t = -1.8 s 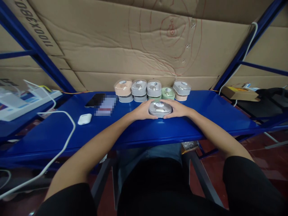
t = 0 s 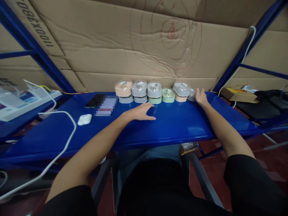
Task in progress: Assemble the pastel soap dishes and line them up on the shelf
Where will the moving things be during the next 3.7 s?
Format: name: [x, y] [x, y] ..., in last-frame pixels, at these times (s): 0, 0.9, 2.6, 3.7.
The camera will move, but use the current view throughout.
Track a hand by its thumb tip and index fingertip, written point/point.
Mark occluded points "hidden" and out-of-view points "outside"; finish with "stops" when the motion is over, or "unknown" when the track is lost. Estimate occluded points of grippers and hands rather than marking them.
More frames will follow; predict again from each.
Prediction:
green soap dish tray: [168, 95] [173, 106] [159, 106] [166, 115]
clear soap dish lid: [168, 93] [173, 102] hidden [176, 99]
left hand: [155, 120]/[155, 108] [155, 120]/[155, 110] [157, 113]/[155, 110] [163, 125]/[165, 110]
right hand: [197, 86]/[202, 86] [166, 103]/[169, 95] unknown

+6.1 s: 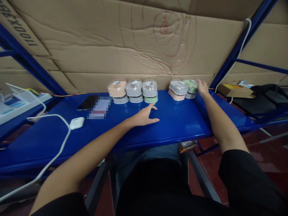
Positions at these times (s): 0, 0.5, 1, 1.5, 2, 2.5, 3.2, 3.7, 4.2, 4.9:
gray soap dish with clear lid: [190, 95] [186, 96] [182, 96] stops
gray soap dish with clear lid: [178, 88] [175, 88] [170, 87] stops
peach soap dish: [177, 96] [174, 96] [169, 97] stops
green soap dish tray: [190, 86] [187, 87] [183, 87] stops
clear soap dish lid: [190, 83] [187, 83] [183, 83] stops
gray soap dish tray: [149, 89] [149, 89] [149, 89] [149, 89] [151, 88] [153, 108] [157, 114] [158, 110] [142, 106] [159, 113]
clear soap dish lid: [149, 85] [149, 85] [149, 85] [149, 85] [151, 84] [152, 104] [169, 101] [175, 104] [173, 106] [173, 104]
left hand: [159, 120]/[158, 104] [158, 120]/[158, 104] [158, 120]/[158, 104] [157, 116]/[157, 110] [153, 106]/[153, 105] [150, 112]/[150, 99] [156, 122]/[157, 105] [155, 112]/[154, 114] [142, 112]/[134, 111] [157, 123]/[153, 116]

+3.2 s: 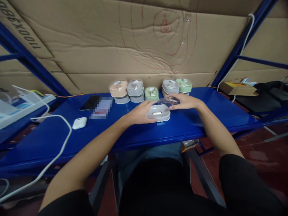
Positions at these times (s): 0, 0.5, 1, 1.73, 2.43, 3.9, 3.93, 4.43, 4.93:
gray soap dish tray: [158, 113] [159, 109] [143, 105] [160, 112] [162, 113] [192, 111] [196, 110] [194, 99] [192, 91]
clear soap dish lid: [170, 100] [176, 103] [175, 106] [174, 103] [174, 102] [192, 108] [197, 107] [194, 96] [192, 88]
left hand: [157, 121]/[158, 104] [157, 111]/[155, 113] [143, 112]/[135, 111] [159, 122]/[154, 115] [160, 123]/[160, 110] [160, 120]/[158, 102] stops
right hand: [169, 110]/[164, 100] [176, 112]/[171, 99] [177, 115]/[171, 102] [173, 110]/[169, 100] [173, 110]/[168, 100] [189, 115]/[191, 101] [193, 113]/[196, 101] unknown

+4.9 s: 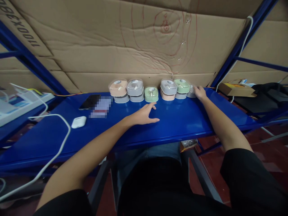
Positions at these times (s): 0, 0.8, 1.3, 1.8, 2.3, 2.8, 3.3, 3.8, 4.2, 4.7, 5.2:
green soap dish tray: [151, 95] [151, 95] [152, 104] [159, 115] [160, 114] [155, 101] [151, 103] [162, 114] [163, 114] [161, 114] [175, 107]
clear soap dish lid: [151, 92] [151, 92] [152, 101] [158, 109] [175, 99] [178, 102] [177, 104] [177, 103] [176, 99] [161, 111] [176, 103]
left hand: [158, 120]/[158, 104] [152, 107]/[150, 111] [145, 97]/[139, 106] [155, 119]/[155, 98] [158, 124]/[161, 107] [155, 107]/[153, 107] [152, 107]/[147, 107] [160, 122]/[159, 117] [158, 123]/[162, 106] [160, 125]/[157, 99] [160, 120]/[158, 100]
right hand: [192, 85]/[193, 86] [158, 99]/[155, 93] [149, 107]/[149, 101] [154, 120]/[147, 100] [169, 109]/[167, 95] [174, 110]/[171, 98] [175, 113]/[170, 99] [174, 112]/[170, 99] [170, 108]/[170, 93] [157, 123]/[153, 106] [176, 117]/[173, 97]

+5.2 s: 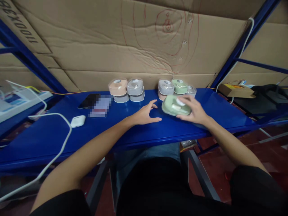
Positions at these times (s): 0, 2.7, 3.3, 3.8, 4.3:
green soap dish tray: [176, 107] [181, 86] stops
clear soap dish lid: [177, 103] [181, 82] stops
gray soap dish tray: [135, 87] [137, 81] [161, 112] stops
clear soap dish lid: [135, 83] [136, 76] [162, 107] [165, 103] [174, 103]
left hand: [161, 120]/[158, 100] [137, 93]/[136, 77] [155, 116]/[161, 106] [158, 121]/[159, 96] [157, 121]/[162, 114]
right hand: [176, 117]/[174, 97] [194, 75]/[190, 79] [161, 119]/[154, 101] [161, 113]/[157, 100] [170, 110]/[172, 102]

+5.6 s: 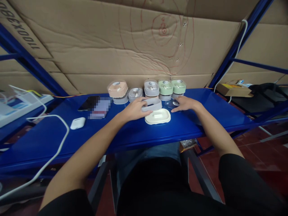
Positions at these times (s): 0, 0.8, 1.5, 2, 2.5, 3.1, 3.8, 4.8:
gray soap dish tray: [152, 105] [159, 112] [160, 114] [159, 112] [158, 112] [203, 101] [189, 92] [187, 93]
clear soap dish lid: hidden [173, 105] [170, 100] [159, 109] [159, 109] [203, 99] [189, 89] [187, 90]
gray soap dish with clear lid: [135, 94] [135, 94] [135, 94] [135, 94] [135, 94] [135, 94] [135, 94] [137, 105]
left hand: [152, 112]/[148, 110] [157, 122]/[159, 110] [159, 125]/[156, 101] [160, 123]/[153, 96] [160, 122]/[156, 103] [157, 120]/[156, 105] [154, 113]/[153, 101] [144, 107]/[134, 100]

